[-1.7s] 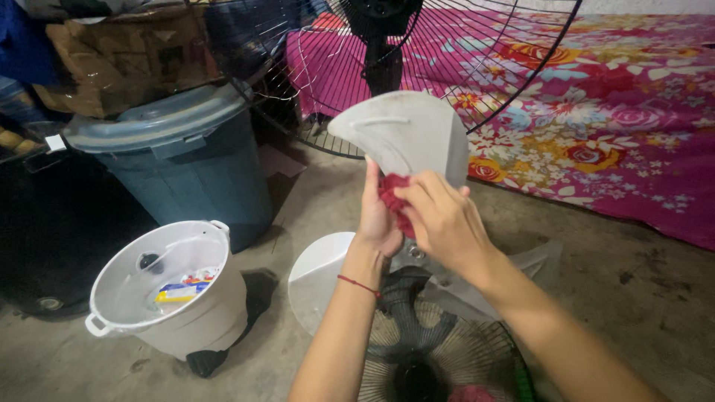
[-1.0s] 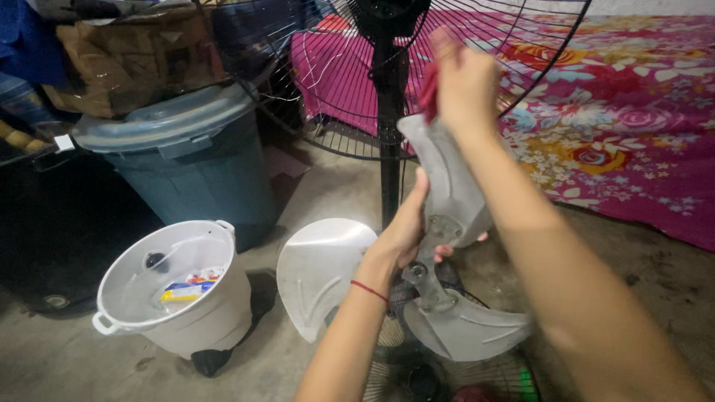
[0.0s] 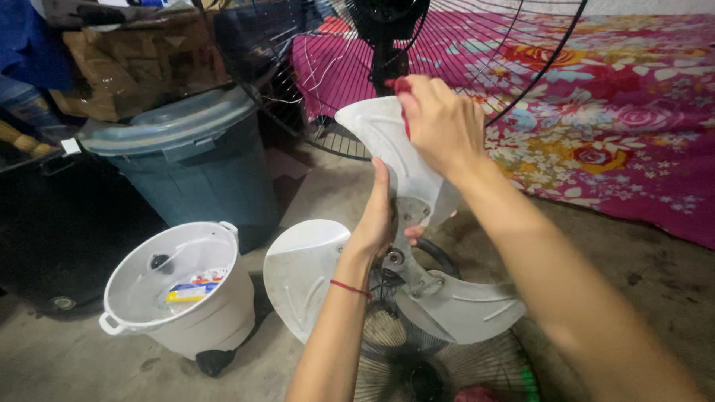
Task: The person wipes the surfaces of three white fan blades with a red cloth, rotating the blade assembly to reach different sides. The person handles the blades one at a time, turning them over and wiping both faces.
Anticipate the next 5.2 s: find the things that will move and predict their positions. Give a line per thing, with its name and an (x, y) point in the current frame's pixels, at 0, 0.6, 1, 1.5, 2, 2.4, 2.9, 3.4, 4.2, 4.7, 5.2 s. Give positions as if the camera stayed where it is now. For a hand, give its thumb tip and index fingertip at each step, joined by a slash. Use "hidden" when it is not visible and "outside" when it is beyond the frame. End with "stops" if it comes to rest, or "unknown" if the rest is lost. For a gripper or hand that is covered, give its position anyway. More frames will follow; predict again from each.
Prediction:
white three-blade fan rotor: (395, 257) (392, 237) (400, 235) (396, 237) (401, 237) (393, 236) (396, 240) (394, 230) (397, 231) (398, 233) (404, 232)
red cloth: (402, 98) (482, 84) (435, 166) (432, 167) (441, 125) (416, 115) (425, 96) (441, 124) (419, 149) (440, 131) (420, 75)
left hand: (374, 162)/(432, 186) (370, 157)/(386, 157) (378, 153)/(383, 148) (407, 181)/(353, 140) (417, 184)/(356, 137) (402, 193)/(356, 142) (402, 193)/(360, 142) (405, 187)/(368, 138) (414, 191)/(386, 136) (415, 193)/(396, 142) (415, 192)/(393, 136)
right hand: (405, 98)/(407, 90) (495, 65)/(484, 67) (427, 151)/(431, 147) (422, 146)/(425, 153) (438, 100)/(442, 108) (399, 133)/(423, 69) (432, 73)/(425, 39) (370, 156)/(376, 102) (389, 197)/(377, 153) (371, 156)/(367, 99) (380, 105)/(382, 50)

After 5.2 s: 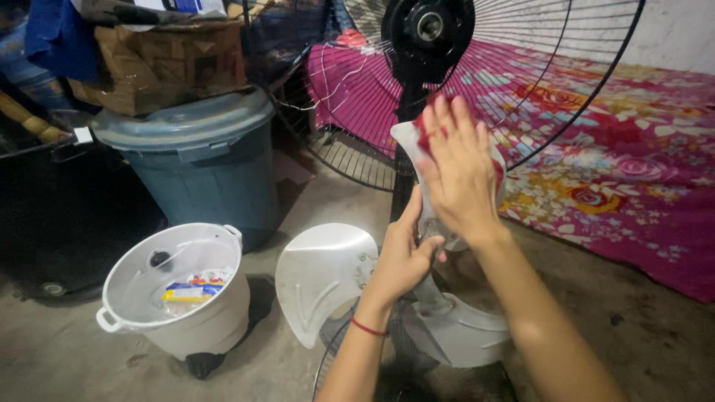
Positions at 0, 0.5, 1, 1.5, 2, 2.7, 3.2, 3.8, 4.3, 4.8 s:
white three-blade fan rotor: (422, 279) (420, 281) (415, 286) (421, 291) (412, 287) (420, 294) (422, 292) (424, 283) (401, 261) (419, 246)
red cloth: (460, 140) (405, 147) (418, 187) (402, 142) (413, 230) (418, 207) (450, 145) (478, 186) (552, 207) (512, 188)
left hand: (437, 242)/(420, 184) (432, 243)/(422, 192) (427, 240)/(427, 202) (435, 249)/(421, 191) (420, 250)/(402, 191) (433, 245)/(414, 188) (437, 250)/(416, 194) (431, 240)/(393, 192) (391, 222)/(333, 194) (369, 236)/(355, 233)
right hand: (419, 161)/(427, 112) (403, 175)/(403, 122) (415, 230)/(407, 184) (397, 170)/(396, 125) (424, 255)/(409, 233) (423, 216)/(426, 175) (450, 122)/(457, 129) (509, 141)/(495, 141) (583, 151)/(557, 156) (528, 116)/(535, 129)

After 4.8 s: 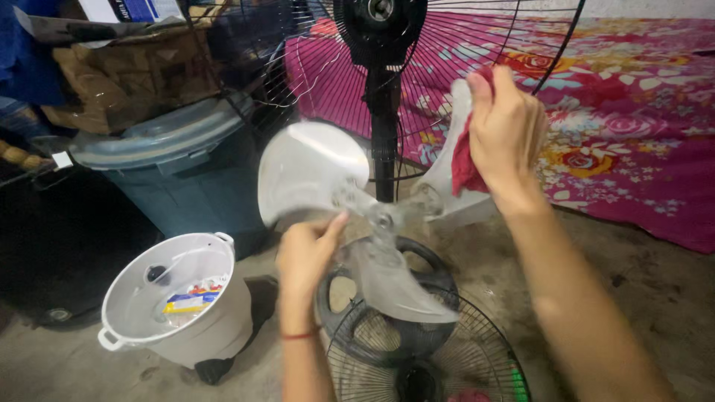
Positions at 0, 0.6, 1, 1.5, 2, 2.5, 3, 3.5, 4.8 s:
white three-blade fan rotor: (384, 221) (392, 269) (383, 270) (382, 268) (403, 279) (396, 275) (374, 265) (382, 267) (384, 269)
red cloth: (467, 151) (392, 130) (398, 159) (381, 213) (396, 101) (449, 100) (403, 190) (410, 155) (394, 106)
left hand: (338, 218)/(327, 217) (417, 238)/(397, 207) (396, 234)/(386, 212) (402, 232)/(385, 205) (437, 253)/(415, 225) (429, 249)/(412, 215) (394, 232)/(371, 199) (407, 237)/(382, 205) (409, 235)/(380, 204)
right hand: (470, 75)/(482, 88) (367, 109)/(387, 57) (379, 205)/(356, 173) (395, 230)/(381, 207) (407, 86)/(407, 58) (460, 89)/(451, 68) (398, 231)/(377, 199) (400, 209)/(383, 167) (395, 143)/(369, 111)

